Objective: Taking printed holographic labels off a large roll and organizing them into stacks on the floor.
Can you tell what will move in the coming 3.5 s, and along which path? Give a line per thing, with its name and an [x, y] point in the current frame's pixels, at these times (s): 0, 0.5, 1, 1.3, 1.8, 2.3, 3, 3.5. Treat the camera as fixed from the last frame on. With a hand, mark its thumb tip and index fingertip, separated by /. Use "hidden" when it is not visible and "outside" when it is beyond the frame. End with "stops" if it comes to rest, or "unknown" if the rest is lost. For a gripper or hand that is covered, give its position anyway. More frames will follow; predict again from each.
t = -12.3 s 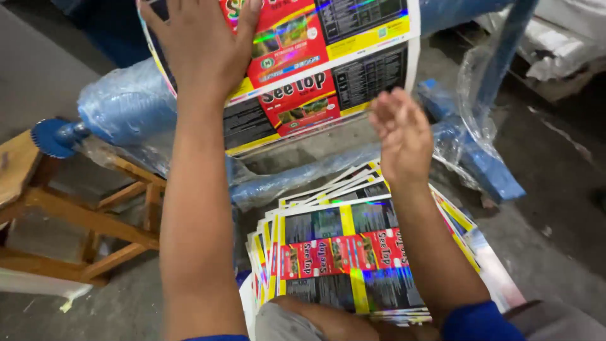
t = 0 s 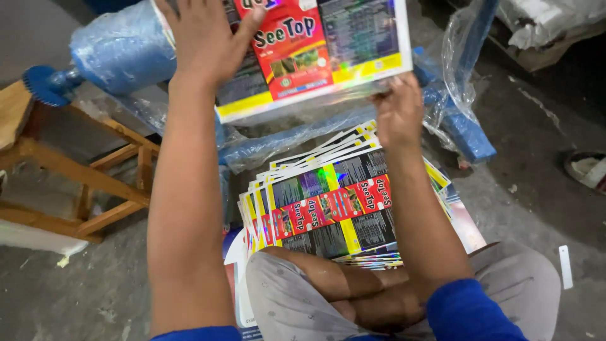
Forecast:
large roll of holographic labels: [289, 38] outside outside outside outside outside outside hidden
SeeTop holographic label sheet: [294, 28] [274, 14] [278, 41] [301, 102] [322, 172] [321, 167] [297, 133] [335, 176]
left hand: [266, 21]/outside [278, 120]/[279, 96] [297, 181]/[296, 162] [320, 233]/[317, 211] outside outside outside unknown
right hand: [397, 77]/[391, 69] [424, 95]/[415, 102] [403, 1]/[375, 8] [379, 73]/[371, 62] [409, 151]/[400, 138] [393, 154]/[384, 141] [353, 146]/[351, 146] [323, 134]/[319, 124]

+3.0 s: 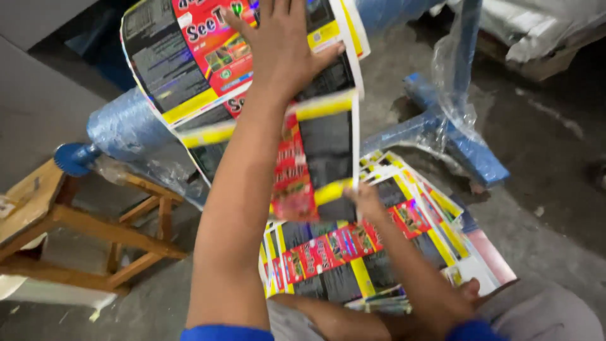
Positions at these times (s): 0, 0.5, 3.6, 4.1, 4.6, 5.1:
large roll of holographic labels: [241, 66] hidden [237, 77] [237, 80] [238, 83] [243, 89]
SeeTop holographic label sheet: [294, 180] [332, 221] [326, 281] [326, 281] hidden hidden
SeeTop holographic label sheet: hidden hidden [302, 186] [316, 224] [335, 260] [335, 260]
right hand: [350, 185]/[349, 185] [316, 180]/[311, 170] [365, 182]/[358, 179] [349, 187]/[349, 182] [318, 161]/[314, 150] [361, 101]/[354, 99]

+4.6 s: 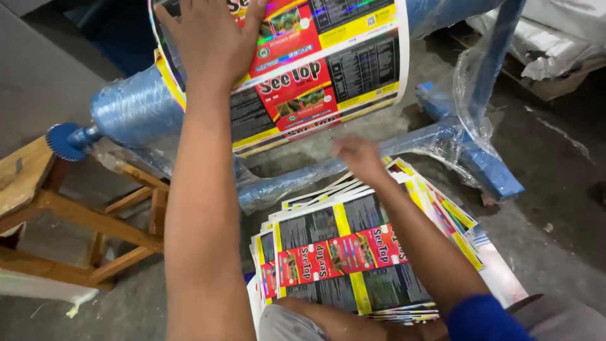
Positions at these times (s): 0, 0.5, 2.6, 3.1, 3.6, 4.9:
large roll of holographic labels: [284, 62] [289, 70] hidden hidden hidden [297, 79]
SeeTop holographic label sheet: hidden [284, 82] [343, 182] [341, 223] [354, 240] [349, 262]
left hand: [260, 6]/outside [297, 92]/[241, 58] unknown
right hand: [346, 155]/[343, 143] [413, 94]/[404, 92] [396, 172]/[389, 167] [380, 194]/[380, 192] [341, 175]/[339, 165] [406, 98]/[396, 103]

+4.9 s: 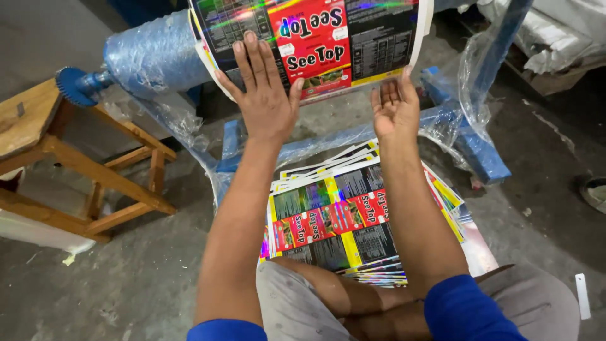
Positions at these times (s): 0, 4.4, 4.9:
SeeTop holographic label sheet: hidden [310, 142] [367, 199]
right hand: [408, 69]/[398, 75] [360, 157]/[361, 158] [358, 161]/[356, 152]

